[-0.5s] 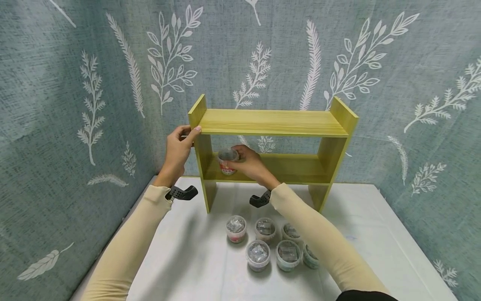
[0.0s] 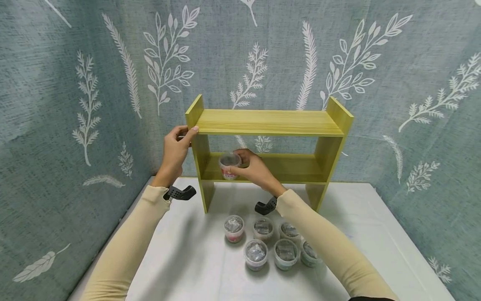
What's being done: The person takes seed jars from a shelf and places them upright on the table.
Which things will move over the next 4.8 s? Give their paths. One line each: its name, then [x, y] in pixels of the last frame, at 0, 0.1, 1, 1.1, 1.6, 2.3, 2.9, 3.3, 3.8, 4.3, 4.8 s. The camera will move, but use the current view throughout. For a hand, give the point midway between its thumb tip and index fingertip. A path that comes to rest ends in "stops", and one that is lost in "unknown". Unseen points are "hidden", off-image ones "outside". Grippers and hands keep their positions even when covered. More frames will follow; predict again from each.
clear plastic seed jar with red label: [230, 166] [231, 166] [231, 177] [231, 179] [232, 186] [233, 199] [232, 209] [230, 216] [227, 225] [225, 236] [225, 244]
right hand: [224, 160] [225, 161] [226, 173] [227, 175] [227, 183] [228, 196] [226, 206] [225, 213] [220, 222] [218, 233] [218, 241]

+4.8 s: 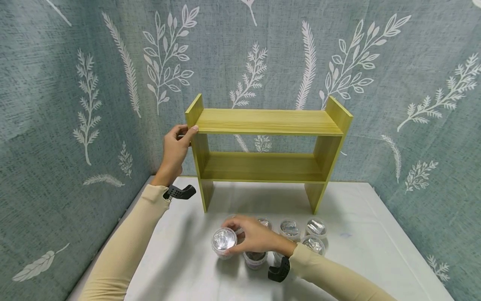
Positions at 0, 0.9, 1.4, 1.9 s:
right hand: [218, 240] [218, 248] [218, 250] [225, 239]

